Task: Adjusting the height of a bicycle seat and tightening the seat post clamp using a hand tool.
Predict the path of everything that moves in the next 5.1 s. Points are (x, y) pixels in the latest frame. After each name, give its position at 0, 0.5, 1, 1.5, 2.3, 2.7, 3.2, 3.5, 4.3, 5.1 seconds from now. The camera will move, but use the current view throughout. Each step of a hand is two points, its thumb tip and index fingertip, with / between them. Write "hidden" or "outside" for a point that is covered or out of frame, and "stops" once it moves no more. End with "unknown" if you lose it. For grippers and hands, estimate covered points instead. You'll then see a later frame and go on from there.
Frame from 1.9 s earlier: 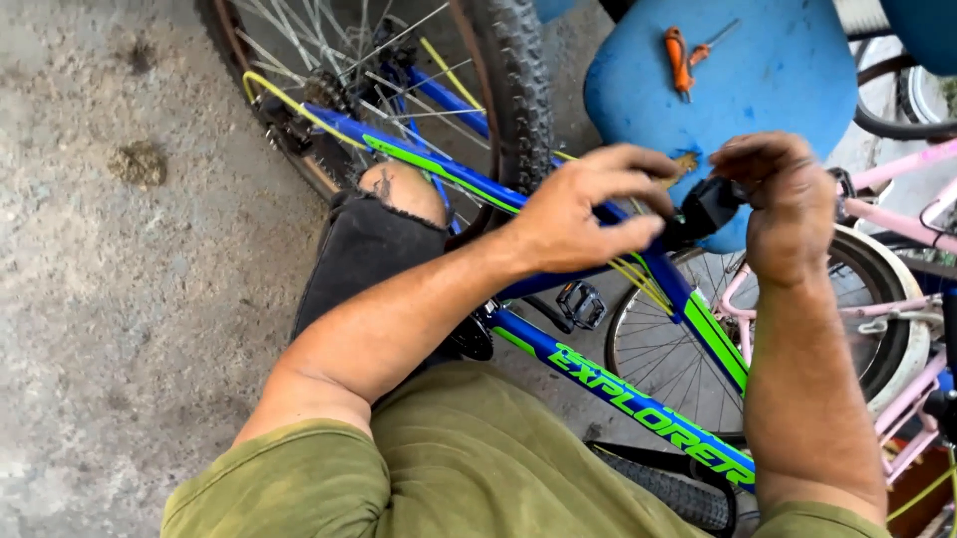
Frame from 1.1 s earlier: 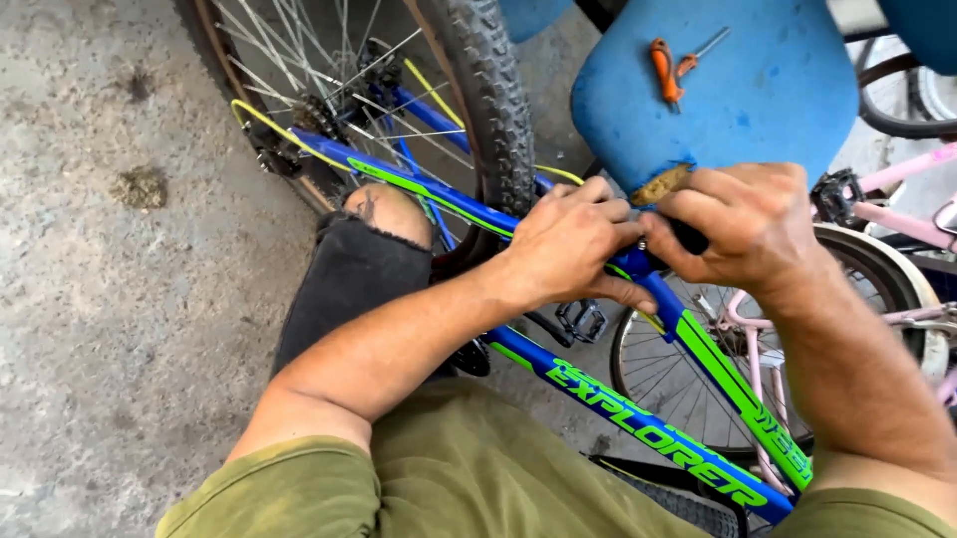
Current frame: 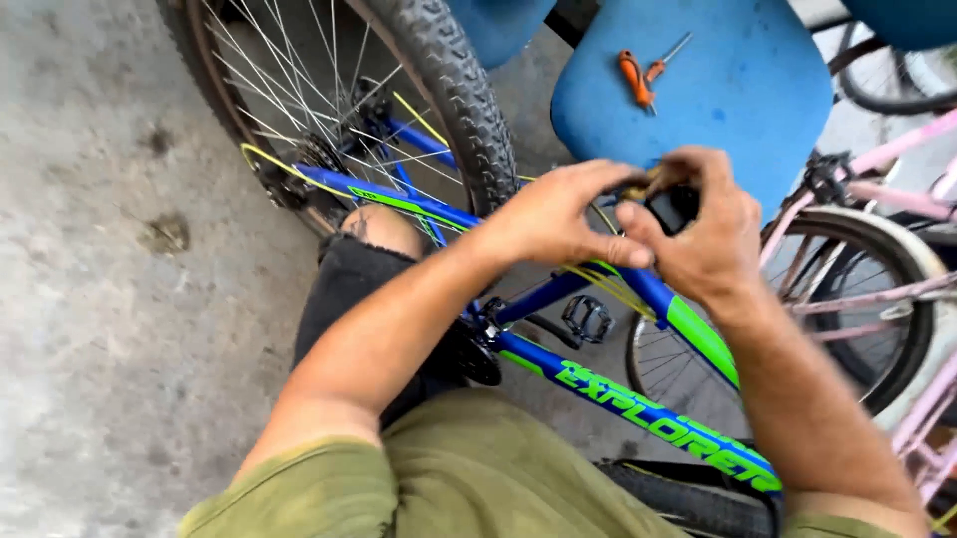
black seat post: (668, 211) (662, 218) (668, 228) (656, 236) (652, 232) (661, 225) (672, 225) (654, 223) (658, 234) (611, 204)
blue and green mountain bike: (643, 287) (633, 279) (637, 288) (645, 298) (632, 295) (632, 287) (640, 285) (650, 292) (653, 297) (604, 295)
left hand: (647, 257)/(648, 177) (772, 190)/(755, 222) (742, 195)/(703, 216) (706, 128)/(743, 148) (716, 134)/(742, 194) (776, 199)/(750, 224) (779, 195)/(705, 214) (742, 133)/(727, 169) (726, 230)/(724, 208) (668, 184)/(652, 163)
right hand: (616, 210)/(658, 169) (625, 213)/(674, 178) (611, 233)/(650, 192) (692, 160)/(666, 209) (706, 161)/(669, 180) (598, 225)/(651, 171) (606, 235)/(649, 178) (657, 264)/(693, 177) (665, 297)/(692, 248) (640, 237)/(682, 196)

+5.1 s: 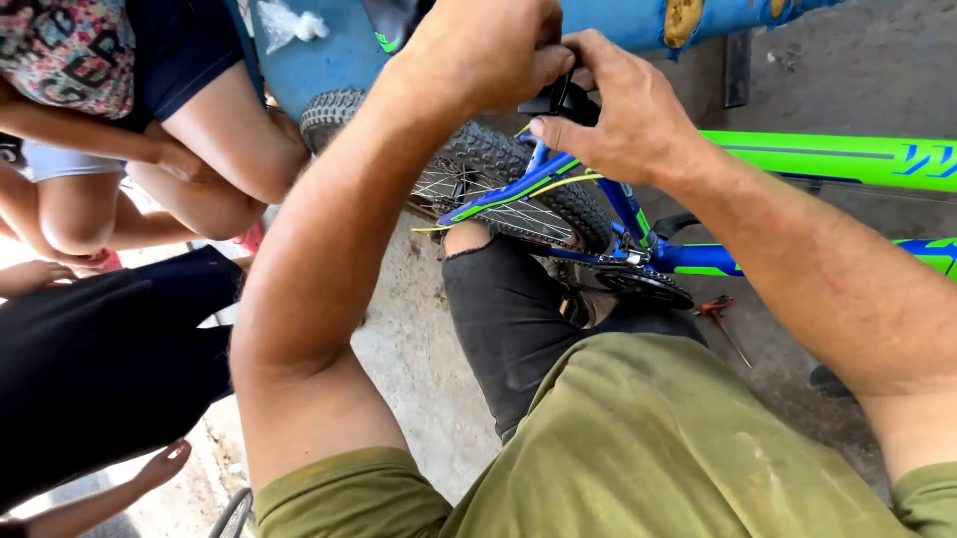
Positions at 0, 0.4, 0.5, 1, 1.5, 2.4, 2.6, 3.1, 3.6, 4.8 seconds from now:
black and green bicycle saddle: (393, 21) (393, 21) (393, 21) (393, 21) (393, 21) (393, 21) (393, 21) (393, 21) (393, 21) outside
left hand: (561, 54)/(532, 56) (535, 80)/(559, 72) (533, 91)/(562, 69) (554, 49)/(517, 64) (546, 79)/(545, 70) (527, 95)/(558, 70) (545, 95)/(552, 76) (540, 118)/(560, 54) (528, 109)/(565, 58) (445, 26)/outside
right hand: (539, 129)/(558, 63) (540, 128)/(558, 69) (542, 127)/(556, 59) (541, 128)/(553, 60) (552, 125)/(552, 77) (551, 128)/(552, 73) (548, 129)/(554, 76) (545, 137)/(553, 75) (539, 133)/(555, 75) (531, 134)/(561, 22)

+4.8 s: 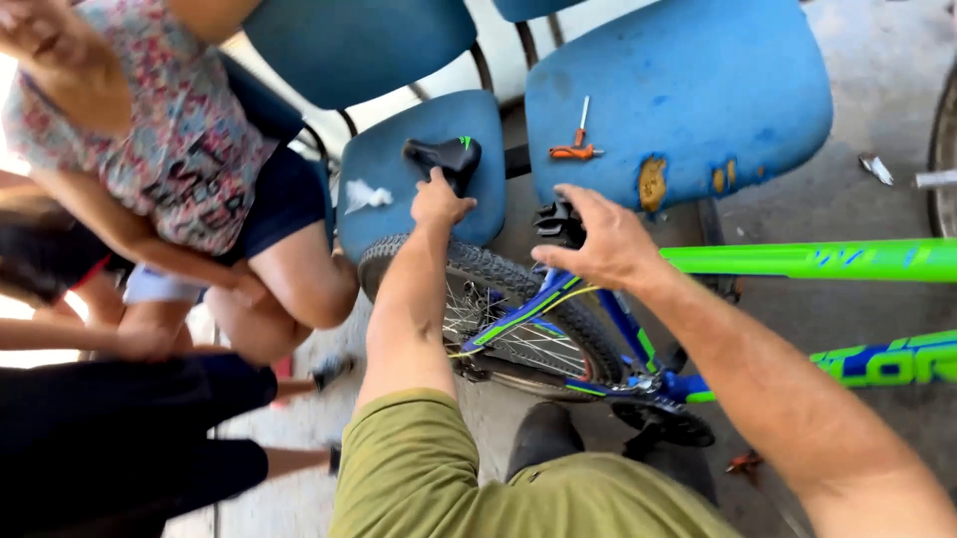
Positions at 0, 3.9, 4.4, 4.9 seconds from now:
black seat post: (559, 226) hidden (638, 210) (621, 220)
black and green bicycle saddle: (446, 158) hidden hidden (493, 136)
blue and green mountain bike: (607, 293) (633, 282) stops

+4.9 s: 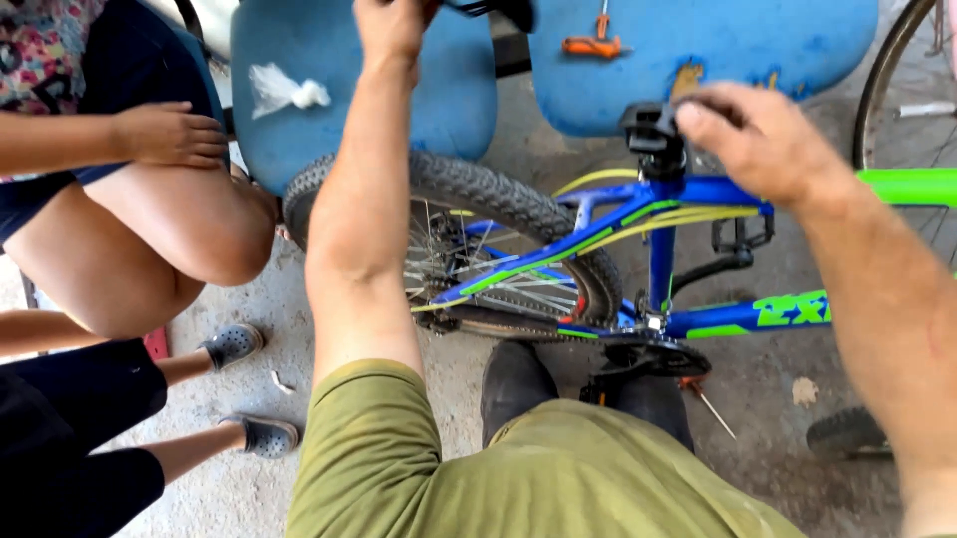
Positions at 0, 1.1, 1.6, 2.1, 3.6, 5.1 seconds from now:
black seat post: (653, 138) (650, 146) (621, 130) (634, 112) (677, 145) (691, 119)
orange T-handle hex key: (597, 43) (624, 36) (740, 233) (804, 402) (528, 167) (527, 213)
black and green bicycle saddle: (487, 10) (395, 69) stops
left hand: outside (584, 45)/(600, 26) (590, 215)/(588, 192) (626, 310)/(619, 282) (575, 180)/(588, 170) (586, 202)/(587, 209)
right hand: (680, 112)/(673, 90) (691, 132)/(669, 110) (691, 136)/(674, 100) (701, 136)/(671, 136) (661, 195)/(652, 129) (598, 165)/(636, 159)

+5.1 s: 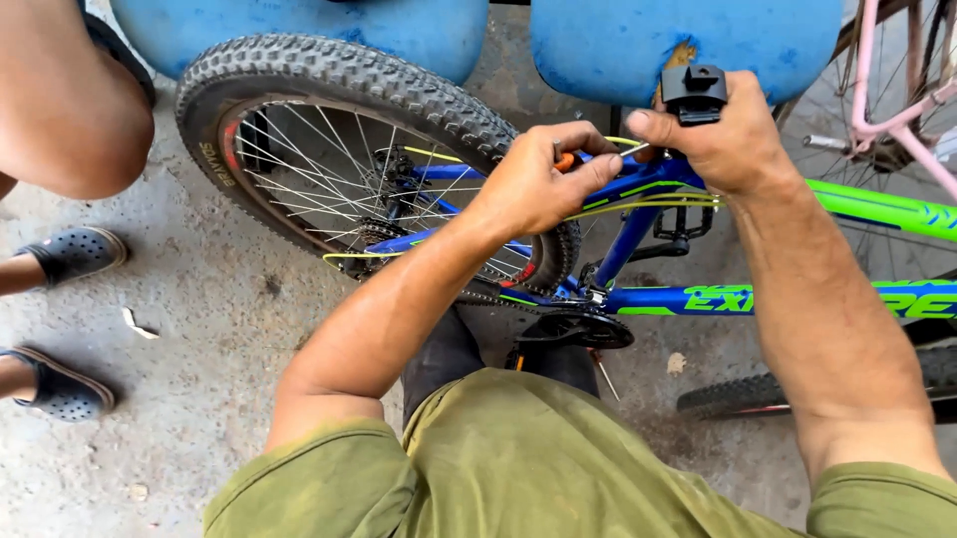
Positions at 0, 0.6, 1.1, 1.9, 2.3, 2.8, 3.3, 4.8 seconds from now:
black seat post: (692, 97) (693, 102) (699, 99) (695, 114) (698, 113) (696, 108) (692, 106) (703, 116)
left hand: (616, 162)/(608, 170) (609, 164)/(605, 173) (607, 164)/(611, 160) (606, 171)/(615, 161) stops
right hand: (625, 122)/(662, 125) (626, 94)/(666, 112) (644, 116)/(661, 132) (625, 139)/(654, 144) (637, 125)/(651, 141) (630, 104)/(663, 93) (636, 108)/(666, 90) (639, 127)/(667, 104)

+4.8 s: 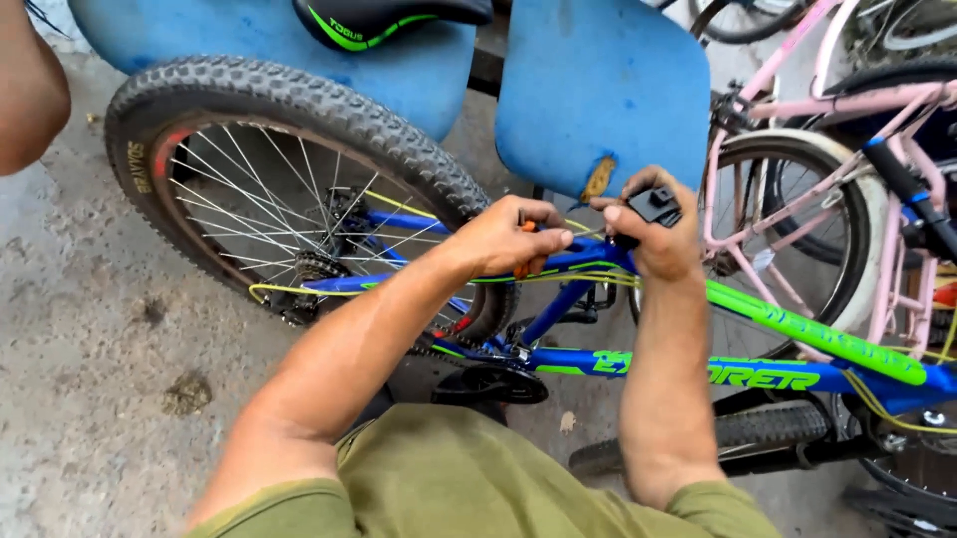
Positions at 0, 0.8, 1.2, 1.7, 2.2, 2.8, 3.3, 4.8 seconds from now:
black seat post: (650, 209) (657, 192) (658, 196) (668, 195) (662, 184) (662, 175) (657, 177) (689, 164)
orange T-handle hex key: (534, 229) (538, 228) (532, 226) (539, 229) (538, 229) (537, 225) (530, 224) (527, 190)
blue and green mountain bike: (601, 262) (601, 259) (599, 259) (604, 261) (605, 258) (607, 258) (602, 257) (632, 267)
left hand: (566, 235)/(563, 242) (569, 237)/(569, 243) (569, 239)/(565, 248) (570, 237)/(562, 250) (570, 237)/(564, 247) (570, 237)/(566, 244) (568, 238)/(567, 243) (571, 209)/(570, 192)
right hand: (602, 209)/(623, 195) (615, 186)/(639, 174) (611, 204)/(631, 191) (617, 204)/(635, 187) (626, 177)/(644, 164) (613, 175)/(637, 164) (612, 190)/(637, 173) (673, 155)/(681, 101)

